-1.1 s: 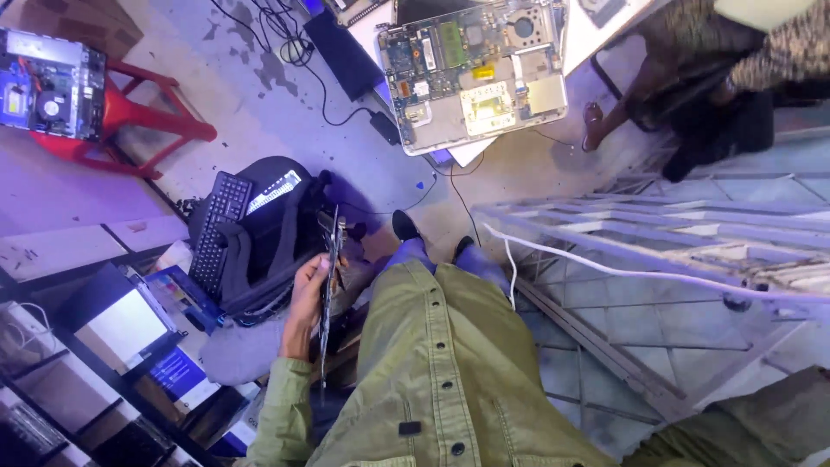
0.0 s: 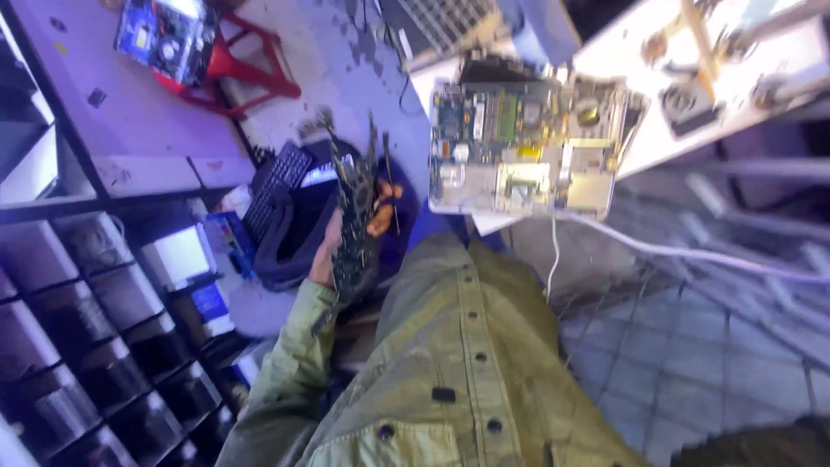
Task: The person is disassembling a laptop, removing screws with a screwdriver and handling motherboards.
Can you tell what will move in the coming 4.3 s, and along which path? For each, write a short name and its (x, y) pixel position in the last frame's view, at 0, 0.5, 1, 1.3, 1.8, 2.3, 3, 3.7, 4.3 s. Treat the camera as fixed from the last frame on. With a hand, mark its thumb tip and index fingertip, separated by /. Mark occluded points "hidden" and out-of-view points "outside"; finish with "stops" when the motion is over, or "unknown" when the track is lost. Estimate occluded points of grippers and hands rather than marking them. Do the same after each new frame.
blue laptop motherboard: (353, 214) (331, 161) (372, 170) (461, 173) (458, 195) (481, 215) (395, 136) (358, 101) (360, 34)
black cooling fan with heatsink: (388, 166) (387, 113) (440, 94) (515, 106) (511, 132) (542, 168) (586, 129) (589, 121) (589, 121)
red-handled screwdriver: hidden hidden hidden (591, 149) (531, 281) (609, 203) (648, 145) (652, 158) (599, 181)
left hand: (349, 191)/(387, 185) (355, 148)/(367, 152) (406, 136)/(428, 140) (490, 156)/(500, 145) (488, 187)/(494, 172) (513, 216)/(522, 198) (405, 96)/(411, 103) (338, 73)/(348, 71) (329, 23)/(336, 21)

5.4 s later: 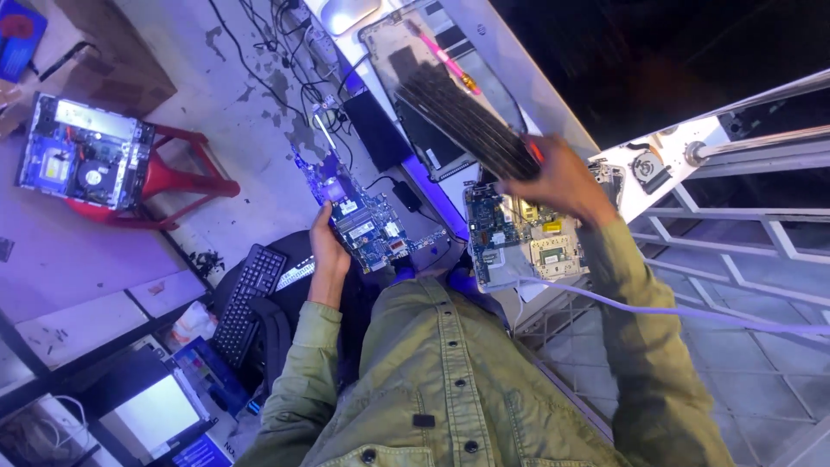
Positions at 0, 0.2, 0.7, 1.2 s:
blue laptop motherboard: (359, 218) (357, 215) (337, 209) (342, 240)
laptop keyboard with silver frame: (467, 121) (527, 206) (537, 228) (575, 229)
red-handled screwdriver: (534, 152) (589, 229) (589, 225) (436, 132)
left hand: (330, 200)/(335, 199) (329, 193)/(341, 192) (311, 192)/(326, 189) (313, 226)/(323, 218)
right hand: (494, 194)/(520, 145) (565, 261)/(582, 196) (572, 246)/(584, 203) (408, 160)/(458, 98)

